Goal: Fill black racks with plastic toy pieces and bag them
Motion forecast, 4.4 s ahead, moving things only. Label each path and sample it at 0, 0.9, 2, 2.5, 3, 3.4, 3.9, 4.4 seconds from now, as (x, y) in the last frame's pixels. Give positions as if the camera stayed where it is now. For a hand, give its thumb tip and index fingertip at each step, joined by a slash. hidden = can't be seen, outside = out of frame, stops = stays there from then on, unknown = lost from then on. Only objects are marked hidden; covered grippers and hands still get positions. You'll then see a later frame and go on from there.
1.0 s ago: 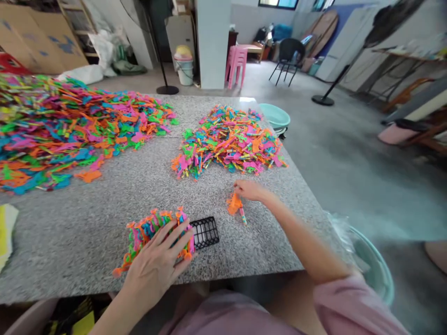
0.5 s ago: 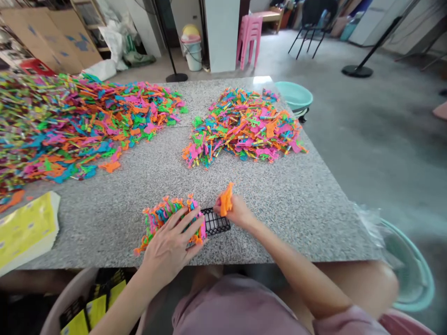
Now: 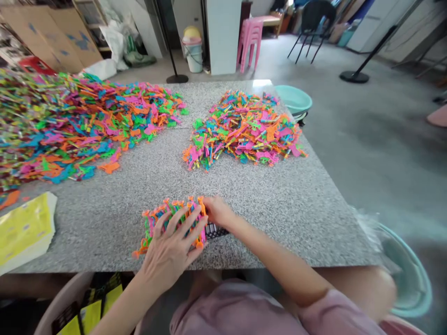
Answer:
pink and blue plastic toy: hidden (242, 180) (210, 224) hidden hidden hidden hidden hidden
orange and blue plastic toy: hidden hidden hidden hidden (261, 213) (272, 218) (253, 204) (222, 210)
right hand: (201, 215)/(200, 216) (247, 190)/(247, 190) (211, 233)/(207, 234) (217, 165)/(220, 157) (267, 173)/(266, 172) (259, 227)/(265, 224) (247, 218)/(248, 217) (214, 216)/(213, 208)

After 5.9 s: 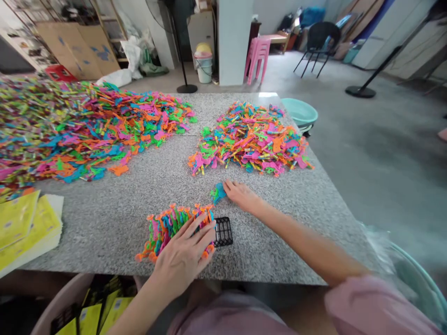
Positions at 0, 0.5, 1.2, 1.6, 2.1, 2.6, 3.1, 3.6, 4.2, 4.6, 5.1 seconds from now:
blue and green plastic toy: (219, 193) (229, 224) (219, 240) (215, 234) hidden hidden hidden hidden hidden hidden hidden
pink and blue plastic toy: hidden hidden hidden hidden hidden (247, 206) (223, 217) (213, 218) hidden hidden hidden
pink and green plastic toy: hidden hidden hidden hidden hidden hidden hidden hidden (215, 166) (251, 205) (229, 232)
left hand: (209, 243)/(218, 232) (211, 245)/(217, 228) (217, 249)/(221, 226) (220, 255)/(218, 219) (220, 248)/(218, 231) (219, 247)/(218, 232) (218, 248)/(218, 232) (219, 246)/(221, 235) (219, 251)/(220, 236) (217, 247)/(221, 235) (216, 247)/(221, 234)
right hand: (233, 191)/(224, 186) (220, 242)/(220, 220) (223, 247)/(216, 215) (220, 249)/(211, 217) (227, 174)/(225, 158) (267, 203)/(261, 199) (217, 223)/(213, 222) (213, 218)/(211, 220) (215, 178)/(215, 174) (241, 223)/(245, 222) (224, 242)/(222, 243)

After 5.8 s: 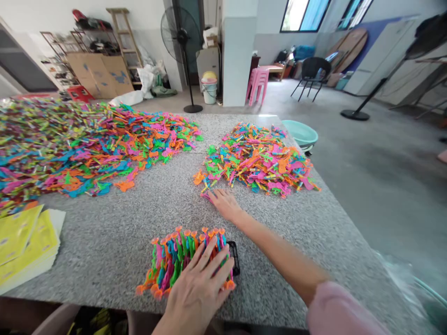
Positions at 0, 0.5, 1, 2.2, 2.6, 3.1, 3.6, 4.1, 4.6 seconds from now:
pink and blue plastic toy: (209, 194) (247, 218) (164, 196) hidden hidden hidden hidden hidden hidden
orange plastic toy: (199, 178) (199, 178) (199, 178) (250, 233) (365, 288) (381, 297) (334, 255) (253, 262) (228, 236)
small candy stick: hidden hidden hidden (306, 247) (334, 258) (333, 270) (311, 259) hidden hidden
left hand: (231, 281)/(234, 261) (228, 279)/(234, 260) (160, 187)/(164, 187) (229, 282)/(235, 262) (234, 289)/(240, 262) (296, 281)/(301, 268) (265, 233)/(264, 219) (234, 289)/(236, 261) (231, 279)/(235, 262)
right hand: (218, 199)/(209, 193) (249, 221)/(253, 220) (203, 200)/(203, 190) (247, 245)/(244, 240) (326, 259)/(321, 254) (346, 274)/(330, 267) (317, 264)/(314, 262) (240, 264)/(239, 262) (228, 243)/(223, 242)

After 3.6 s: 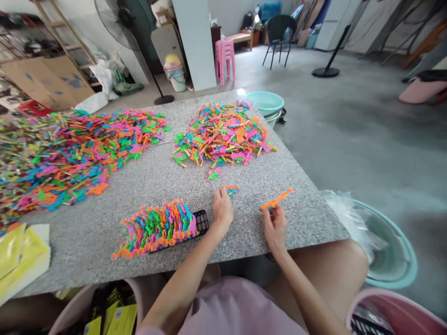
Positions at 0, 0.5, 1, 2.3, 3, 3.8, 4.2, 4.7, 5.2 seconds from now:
orange plastic toy: (277, 200) (215, 222) (197, 209) hidden hidden hidden hidden hidden hidden
orange and blue plastic toy: (230, 192) (230, 192) (230, 192) (243, 189) (248, 200) (258, 216) (257, 216) (257, 217) (240, 218)
left hand: (229, 199)/(228, 188) (193, 241)/(195, 222) (191, 235)/(195, 223) (239, 200)/(235, 200) (251, 202)/(247, 201) (270, 215)/(263, 217) (268, 214)/(260, 215) (267, 217)/(260, 219) (247, 228)/(237, 209)
right hand: (265, 210)/(267, 210) (205, 226)/(205, 225) (199, 214)/(195, 214) (254, 204)/(255, 205) (259, 207)/(254, 203) (280, 221)/(267, 214) (279, 224)/(271, 215) (276, 224)/(271, 215) (250, 227)/(249, 224)

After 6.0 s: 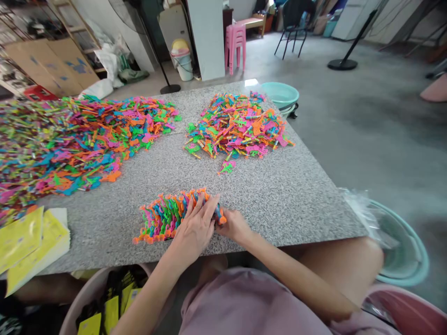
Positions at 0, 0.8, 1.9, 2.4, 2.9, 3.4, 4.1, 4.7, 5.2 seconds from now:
green and orange plastic toy: hidden hidden hidden hidden (228, 189) (233, 203) (217, 215) (209, 205) hidden
left hand: (209, 219)/(218, 199) (212, 221)/(214, 206) (215, 218)/(215, 211) (218, 223)/(216, 213) (216, 220)/(216, 213) (210, 218)/(216, 209) (208, 218)/(216, 206) (210, 216)/(216, 205) (208, 220)/(215, 209)
right hand: (217, 223)/(215, 218) (224, 177)/(221, 177) (224, 154)/(218, 149) (209, 157)/(208, 158) (224, 179)/(219, 178) (232, 209)/(229, 201) (220, 220)/(216, 220) (213, 218)/(208, 219) (207, 171)/(207, 168)

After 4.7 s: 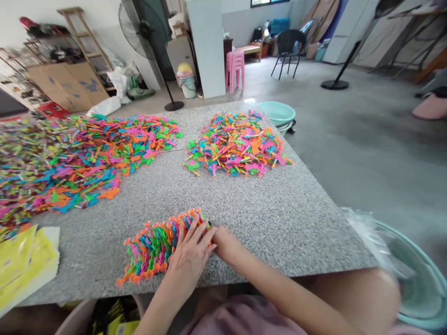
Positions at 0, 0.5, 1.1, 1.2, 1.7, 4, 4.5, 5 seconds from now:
black plastic rack: (170, 248) (172, 248) (169, 250) (168, 251) (171, 251) (232, 240) stops
pink and blue plastic toy: hidden (211, 178) (208, 185) (212, 182) (210, 229) hidden hidden hidden
clear plastic bag: hidden hidden hidden hidden hidden outside outside (310, 161)
left hand: (209, 246)/(215, 232) (206, 249)/(214, 236) (202, 249)/(213, 236) (203, 249)/(213, 236) (207, 247)/(213, 235) outside/(422, 289) outside/(424, 301) (234, 174)/(237, 176)
right hand: (212, 246)/(207, 246) (207, 192)/(207, 188) (211, 181)/(209, 184) (213, 190)/(213, 191) (208, 226)/(205, 225) outside outside (260, 185)/(262, 185)

